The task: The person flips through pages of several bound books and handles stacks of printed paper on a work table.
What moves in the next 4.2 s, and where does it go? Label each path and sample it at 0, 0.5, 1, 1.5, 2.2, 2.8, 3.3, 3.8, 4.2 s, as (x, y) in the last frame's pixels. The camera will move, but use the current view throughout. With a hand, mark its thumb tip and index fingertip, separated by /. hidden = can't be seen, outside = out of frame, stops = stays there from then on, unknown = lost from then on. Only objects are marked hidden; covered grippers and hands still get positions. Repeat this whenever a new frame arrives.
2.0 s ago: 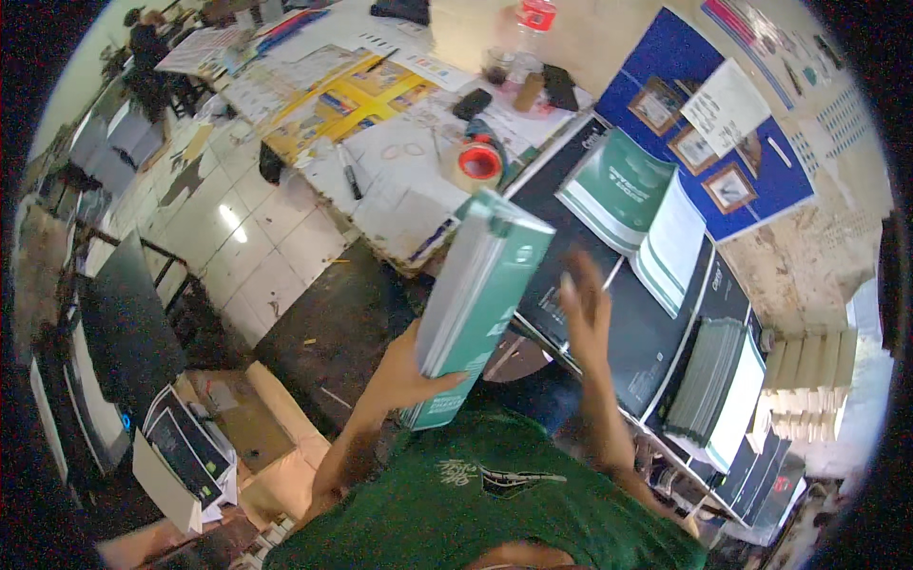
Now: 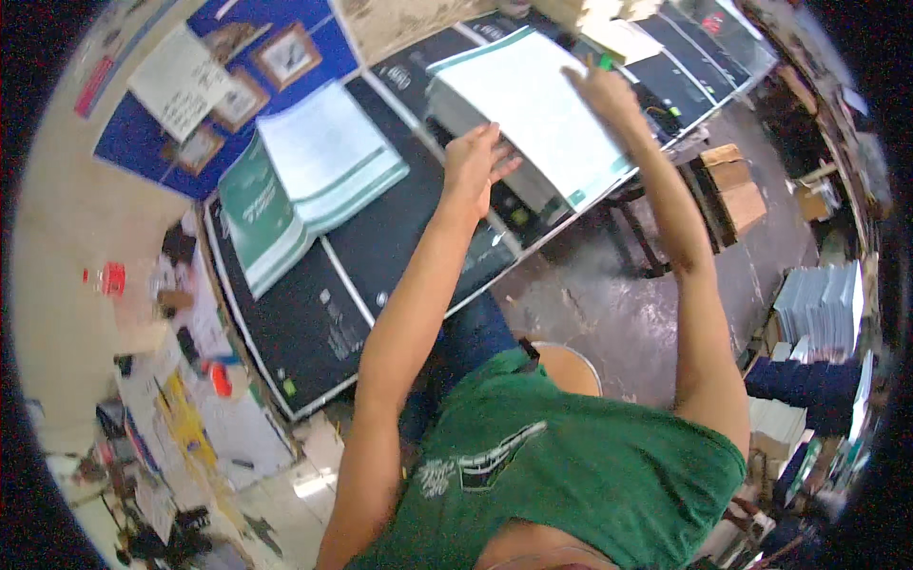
folded white book section with green borders: hidden (515, 104) (515, 104) (515, 104) (515, 104) (541, 92) (549, 88) (549, 89) (389, 150)
left hand: (503, 123)/(503, 123) (396, 489)/(458, 455) (445, 468)/(475, 441) (427, 458)/(422, 444) (300, 341)/(279, 333) (306, 312)/(288, 308) (308, 311)/(290, 307) (315, 296)/(297, 289) (327, 242)/(321, 220)
right hand: (573, 70)/(604, 72) (567, 92)/(584, 65) (532, 126)/(543, 99) (556, 141)/(567, 121) (540, 138)/(564, 127) (546, 138)/(550, 124) (560, 127)/(548, 105) (573, 106)/(561, 85) (706, 76)/(700, 36)

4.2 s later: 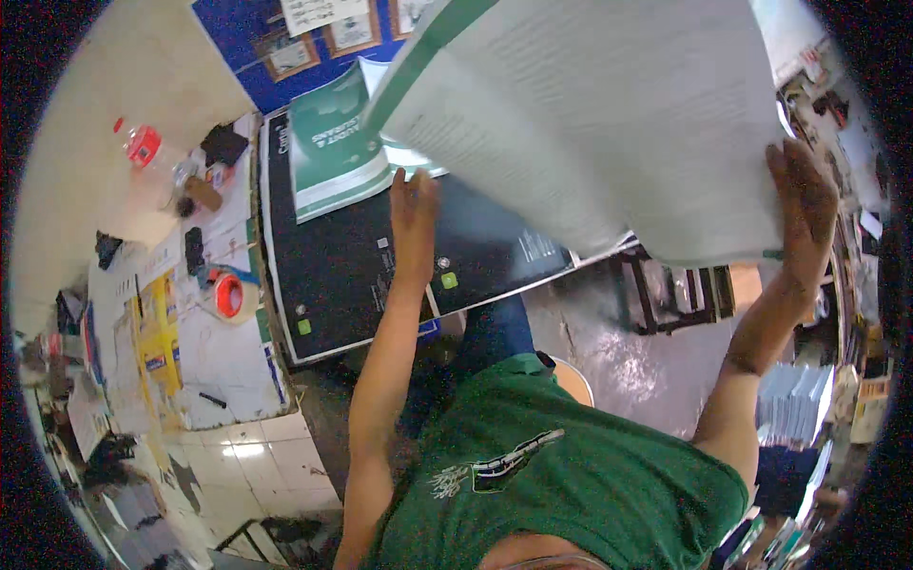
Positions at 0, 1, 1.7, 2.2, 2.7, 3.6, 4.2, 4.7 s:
folded white book section with green borders: (599, 121) (391, 72) (392, 135) (390, 126) stops
left hand: (426, 187)/(415, 169) (227, 137)/(230, 114) (317, 150)/(308, 128) (401, 181)/(394, 161) (392, 172)/(380, 154) (397, 274)/(388, 263) (397, 274)/(389, 264) (568, 195)/(568, 186)
right hand: (775, 157)/(775, 134) (493, 61)/(491, 51) (461, 91)/(467, 85) (461, 92)/(467, 83) (553, 113)/(572, 106) (620, 167)/(648, 177) (632, 159)/(645, 169) (632, 157)/(639, 165)

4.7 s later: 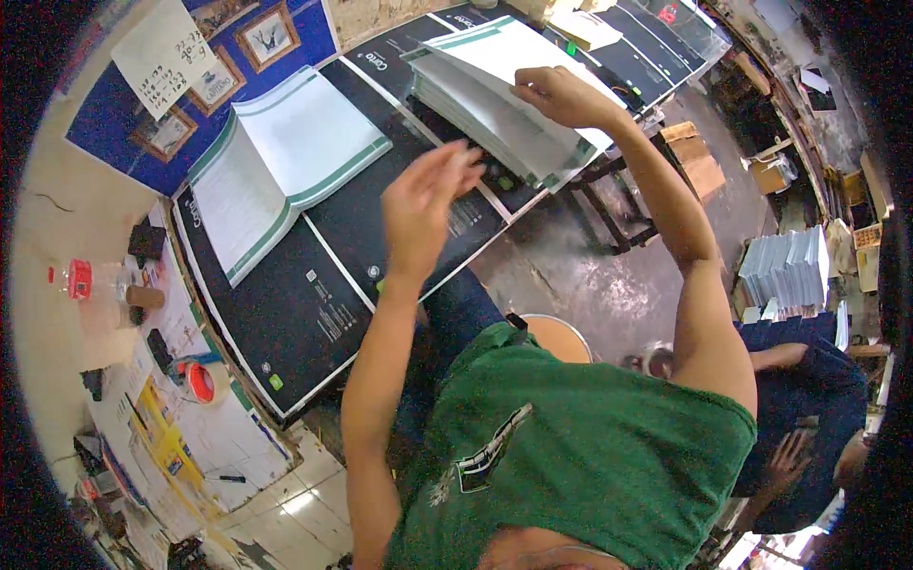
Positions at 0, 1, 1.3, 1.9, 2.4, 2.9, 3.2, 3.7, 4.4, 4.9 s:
folded book section with green circle diagram: (514, 71) (521, 93) (527, 93) (538, 105) (321, 204) (243, 156) (252, 152) (279, 166) (261, 158) (267, 166)
left hand: (449, 164)/(451, 151) (513, 78)/(518, 93) (494, 98)/(494, 107) (440, 129)/(440, 136) (192, 261)/(198, 260) (138, 232)/(136, 221) (166, 219)/(162, 205) (202, 190)/(194, 182) (271, 173)/(257, 162) (291, 309)/(295, 303)
right hand: (515, 90)/(528, 94) (531, 99)/(540, 101) (545, 75)/(541, 72) (596, 45)/(588, 33) (486, 94)/(478, 82) (330, 55)/(330, 48) (323, 69)/(328, 59) (323, 83)/(331, 73) (309, 66)/(324, 51) (496, 112)/(532, 104)

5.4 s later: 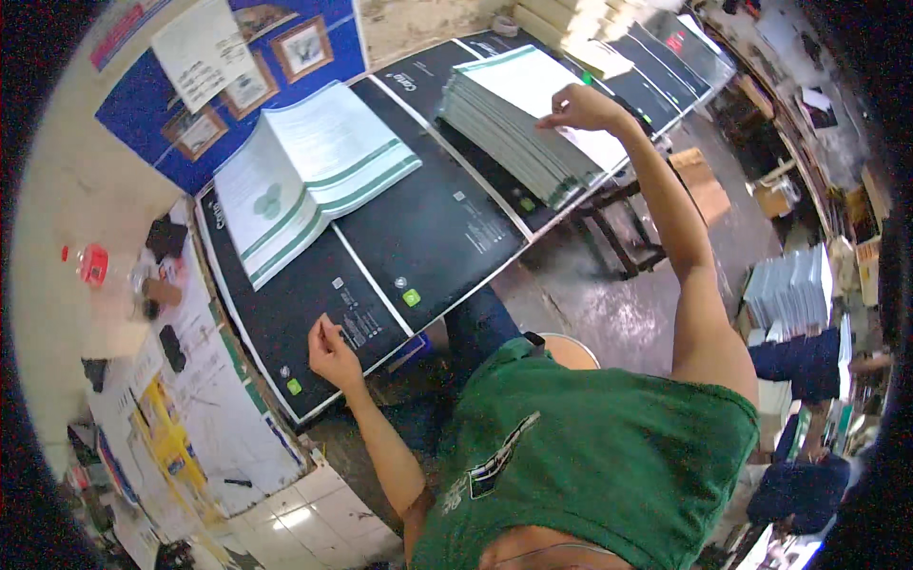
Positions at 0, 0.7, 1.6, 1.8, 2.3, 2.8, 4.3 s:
folded white book section with green borders: (531, 93) (545, 84) (279, 157) (241, 107) (306, 181) (308, 173) (317, 171)
folded book section with green chapter page: hidden hidden (563, 111) (563, 111) (563, 111) (563, 111) (543, 99)
left hand: (328, 322)/(324, 315) (332, 308)/(329, 300) (163, 230)/(165, 241) (156, 222)/(149, 217) (229, 247)/(214, 233) (334, 218)/(321, 203) (334, 309)/(326, 303)
right hand: (539, 127)/(562, 123) (568, 100)/(558, 88) (414, 44)/(408, 47) (385, 37)/(370, 44) (366, 112)/(371, 102) (369, 106)/(377, 94) (544, 127)/(566, 124)

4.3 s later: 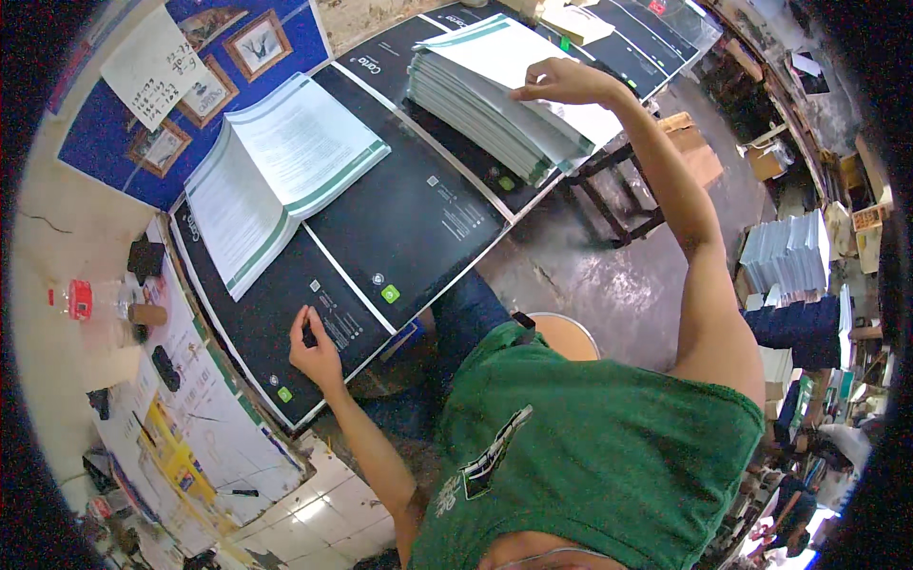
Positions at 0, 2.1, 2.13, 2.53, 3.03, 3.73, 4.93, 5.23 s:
folded book section with green chapter page: (511, 68) (237, 196) (214, 172) (259, 182) (280, 176) (272, 165) (272, 175) (272, 175)
folded white book section with green borders: hidden (545, 80) (545, 80) (545, 80) (545, 80) (545, 80) (500, 60) (501, 42)
left hand: (312, 313)/(304, 308) (163, 334)/(174, 348) (151, 330)/(161, 341) (162, 263)/(155, 242) (171, 241)/(160, 237) (288, 185)/(272, 174) (327, 315)/(312, 308) (325, 302)/(309, 292)
right hand: (513, 99)/(538, 93) (411, 79)/(411, 100) (408, 61)/(398, 87) (340, 77)/(342, 67) (320, 93)/(324, 82) (323, 80)/(331, 67) (502, 88)/(530, 85) (516, 58)/(508, 46)

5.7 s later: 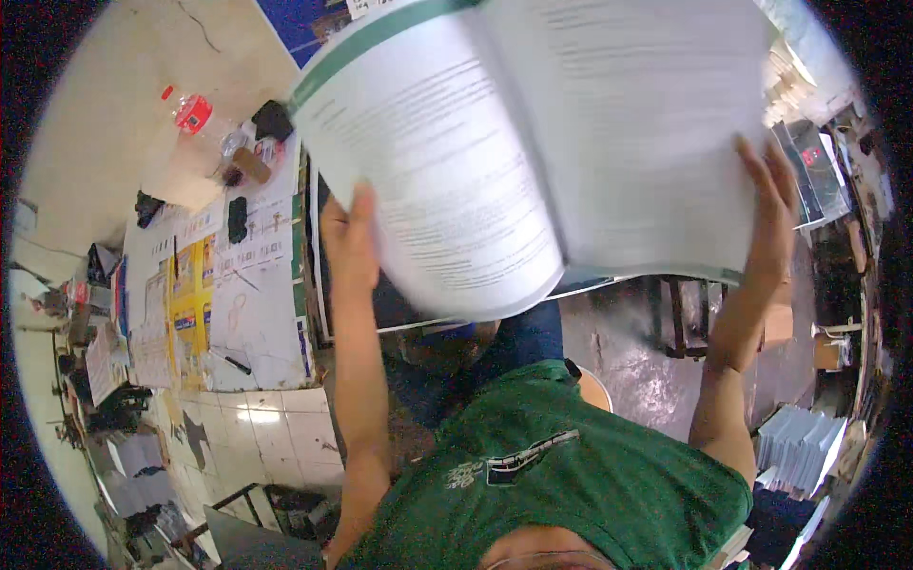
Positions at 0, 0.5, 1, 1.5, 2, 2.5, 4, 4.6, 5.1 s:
folded white book section with green borders: (535, 150) (394, 28) (427, 132) (438, 119) (432, 111) (432, 119) (432, 119) (432, 119) hidden
folded book section with green chapter page: hidden (683, 159) (683, 159) (683, 159) (683, 159) (683, 159) (685, 147) (632, 108) (418, 116)
left hand: (366, 180)/(359, 165) (292, 110)/(283, 109) (333, 153)/(321, 130) (443, 175)/(437, 150) (444, 175)/(436, 155) (389, 260)/(402, 281) (416, 281)/(415, 299) (466, 206)/(428, 184) (301, 119)/(295, 124)
right hand: (744, 149)/(745, 131) (565, 32)/(535, 40) (513, 104)/(518, 92) (512, 102)/(515, 89) (518, 101)/(529, 86) (647, 181)/(675, 177) (677, 163)/(680, 162) (799, 169)/(800, 141) (596, 72)/(589, 72)

